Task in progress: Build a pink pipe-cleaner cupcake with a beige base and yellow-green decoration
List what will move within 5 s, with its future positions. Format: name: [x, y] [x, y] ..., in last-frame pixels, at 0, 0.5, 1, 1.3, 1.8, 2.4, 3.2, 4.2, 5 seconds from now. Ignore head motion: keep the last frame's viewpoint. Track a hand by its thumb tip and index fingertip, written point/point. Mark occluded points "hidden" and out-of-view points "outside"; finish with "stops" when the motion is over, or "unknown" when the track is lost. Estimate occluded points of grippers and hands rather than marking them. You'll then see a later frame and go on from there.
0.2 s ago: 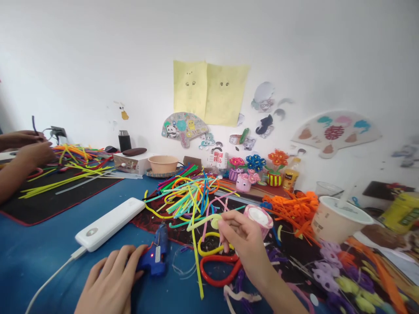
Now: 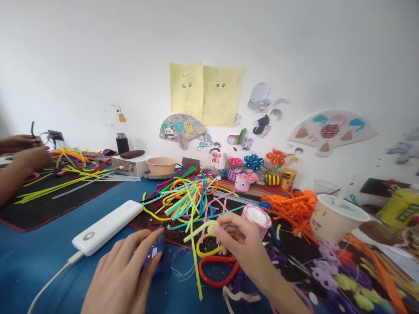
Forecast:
yellow-green pipe-cleaner coil: [211, 228] [220, 229] [224, 224] [225, 220] [228, 218] [232, 214] [248, 209] [246, 207] [243, 203]
blue hot glue gun: [155, 253] [141, 260] stops
left hand: [157, 256]/[163, 234] [210, 235]/[209, 248] [221, 233]/[220, 242] [227, 230]/[224, 236] [230, 225]/[225, 230] [235, 220]/[229, 224] [257, 214]/[246, 219] [251, 209]/[244, 216] [244, 206]/[242, 212]
right hand: [211, 227]/[214, 232] [220, 229]/[221, 234] [223, 222]/[225, 227] [228, 218]/[227, 225] [231, 219]/[230, 227] [236, 218]/[235, 233] [247, 209]/[246, 216] [246, 208]/[245, 215] [243, 205]/[243, 210]

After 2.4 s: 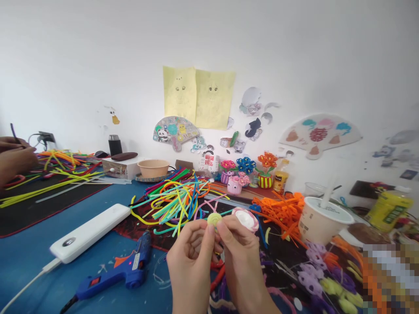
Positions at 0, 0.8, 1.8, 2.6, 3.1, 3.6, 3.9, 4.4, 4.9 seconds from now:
yellow-green pipe-cleaner coil: [214, 219] [230, 213] [230, 212] [227, 207] [224, 208] [227, 211] stops
left hand: [216, 226]/[211, 230] [238, 219]/[228, 224] [234, 214]/[228, 221] [227, 210]/[225, 217] [225, 208]/[223, 217] [228, 212]/[225, 220] [227, 211]/[224, 219] [227, 212]/[224, 220] [228, 213]/[223, 222]
right hand: [216, 223]/[216, 238] [228, 214]/[229, 220] [229, 213]/[230, 219] [226, 209]/[227, 214] [227, 209]/[225, 218] [226, 213]/[226, 218] [225, 216]/[226, 217] stops

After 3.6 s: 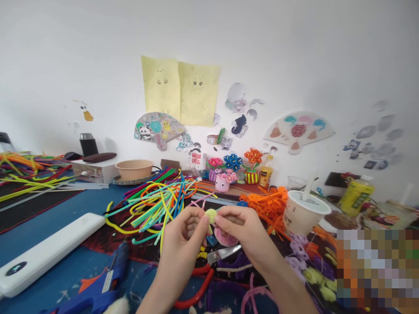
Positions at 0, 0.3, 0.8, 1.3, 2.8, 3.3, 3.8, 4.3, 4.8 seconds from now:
right hand: [210, 217]/[211, 222] [208, 221]/[210, 222] [207, 224]/[213, 224] [207, 224]/[211, 224] [211, 213]/[209, 214] [211, 216]/[212, 216] [211, 213]/[212, 215] [213, 212]/[214, 215] [211, 214]/[213, 220]

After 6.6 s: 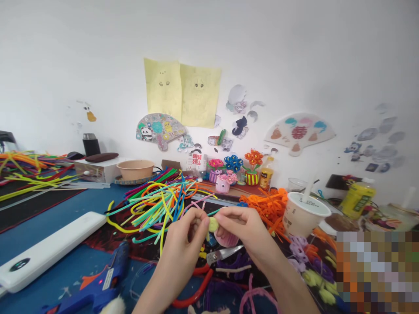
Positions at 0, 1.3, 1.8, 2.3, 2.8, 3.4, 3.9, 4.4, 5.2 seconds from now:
yellow-green pipe-cleaner coil: [213, 224] [216, 229] [216, 221] [214, 220] [217, 224] [216, 221] [215, 216] [213, 224] [212, 221]
left hand: [209, 218]/[208, 232] [215, 223]/[212, 238] [215, 225]/[213, 233] [209, 220]/[213, 220] [207, 223]/[213, 220] [205, 223]/[212, 221] [207, 220]/[211, 220] [212, 221]/[211, 228] [211, 222]/[211, 231]
right hand: [213, 215]/[213, 222] [215, 235]/[216, 233] [215, 221]/[216, 229] [214, 221]/[215, 226] [215, 226]/[217, 228] [216, 218]/[216, 223] [213, 218]/[217, 221] [215, 222]/[215, 232] [207, 223]/[212, 225]

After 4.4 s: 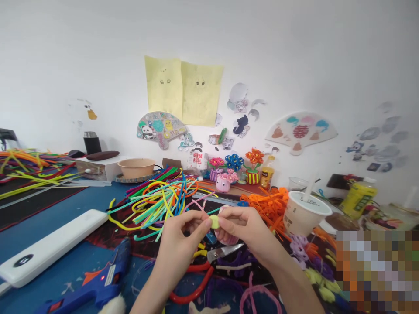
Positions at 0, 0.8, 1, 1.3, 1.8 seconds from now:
right hand: [216, 220]/[215, 230] [208, 221]/[213, 223] stops

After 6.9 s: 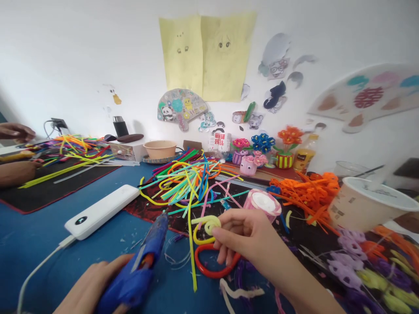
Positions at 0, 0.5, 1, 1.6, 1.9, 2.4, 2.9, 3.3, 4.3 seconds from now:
yellow-green pipe-cleaner coil: [210, 225] [212, 224] [215, 223] [215, 224] [215, 224] [222, 225] [241, 186] [263, 183] [257, 191]
right hand: [206, 238]/[212, 239] [205, 237]/[212, 238] [208, 241]/[212, 236] [208, 241]/[212, 237] [208, 240]/[214, 237] [214, 238]/[219, 233] [244, 191]/[238, 193] [268, 178]/[262, 188] [262, 191]/[258, 197]

